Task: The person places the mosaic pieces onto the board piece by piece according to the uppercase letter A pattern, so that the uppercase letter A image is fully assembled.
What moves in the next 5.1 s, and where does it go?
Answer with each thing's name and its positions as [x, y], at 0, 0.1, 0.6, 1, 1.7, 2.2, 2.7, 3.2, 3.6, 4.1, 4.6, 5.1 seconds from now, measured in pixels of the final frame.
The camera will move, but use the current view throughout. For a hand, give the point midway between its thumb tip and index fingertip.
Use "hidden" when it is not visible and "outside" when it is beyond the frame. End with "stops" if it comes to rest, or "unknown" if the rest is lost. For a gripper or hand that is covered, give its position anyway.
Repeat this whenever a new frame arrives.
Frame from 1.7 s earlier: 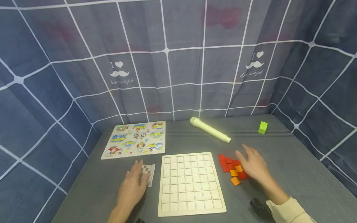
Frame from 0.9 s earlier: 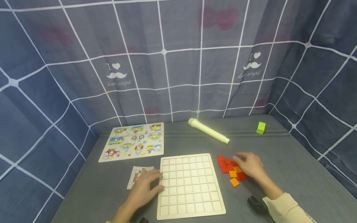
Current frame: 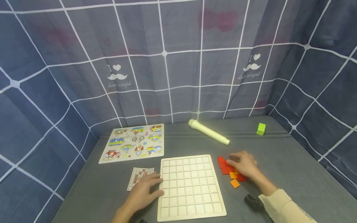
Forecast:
red square mosaic tile: [221, 159] [221, 159] [221, 159] [221, 159] [221, 159] [220, 158] [222, 155] [223, 155] [223, 155] [198, 160] [189, 162] [187, 161]
right hand: [228, 161] [227, 161] [225, 162] [224, 163] [222, 162] [221, 159] [223, 155] [224, 159] [224, 158] [199, 163] [189, 163] [188, 163]

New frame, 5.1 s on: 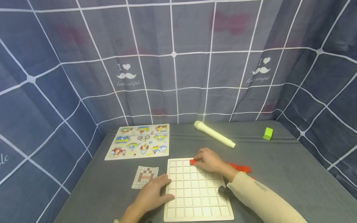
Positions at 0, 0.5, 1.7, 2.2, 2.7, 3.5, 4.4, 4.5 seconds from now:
red square mosaic tile: [227, 166] [227, 166] [227, 166] [225, 165] [226, 162] [226, 162] [210, 159] [205, 160]
right hand: [193, 164] [192, 165] [225, 156] [226, 165] [226, 164] [228, 165] [211, 163] [207, 164]

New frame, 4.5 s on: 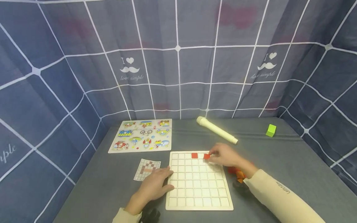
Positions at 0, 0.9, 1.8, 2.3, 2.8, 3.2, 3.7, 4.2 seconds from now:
red square mosaic tile: [207, 156] [189, 162] stops
right hand: [208, 160] [190, 165] [189, 165] [189, 164] [189, 165] [204, 157] [238, 163] [238, 162]

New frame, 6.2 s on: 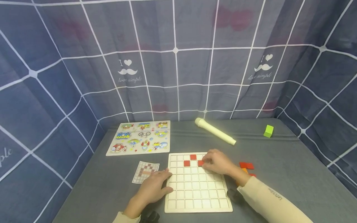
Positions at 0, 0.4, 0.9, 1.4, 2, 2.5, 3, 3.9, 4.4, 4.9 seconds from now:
red square mosaic tile: [250, 166] [250, 166] [250, 166] [250, 166] [250, 166] [250, 166] [250, 166] [250, 166] [250, 166] [246, 158]
right hand: [202, 166] [202, 166] [202, 165] [208, 162] [211, 165] [217, 164] [239, 159] [253, 170] [251, 169] [247, 162]

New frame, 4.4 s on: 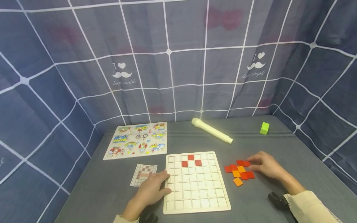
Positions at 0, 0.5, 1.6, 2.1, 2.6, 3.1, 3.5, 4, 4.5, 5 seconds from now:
red square mosaic tile: [247, 164] [242, 156] [186, 171] [178, 172] [177, 171] [178, 171] [177, 171] stops
right hand: [248, 167] [244, 160] [186, 174] [178, 175] [178, 174] [177, 174] [177, 174] [177, 172] [178, 171] [206, 163]

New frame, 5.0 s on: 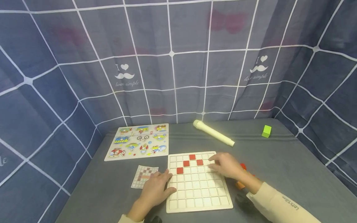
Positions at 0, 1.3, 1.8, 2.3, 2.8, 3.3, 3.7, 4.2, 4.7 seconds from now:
red square mosaic tile: [243, 166] [242, 165] [244, 163] [244, 164] [238, 162] [231, 163] [222, 165] [208, 170] [190, 176]
right hand: [208, 165] [242, 167] [244, 167] [244, 167] [239, 166] [232, 166] [223, 168] [210, 174] [191, 180]

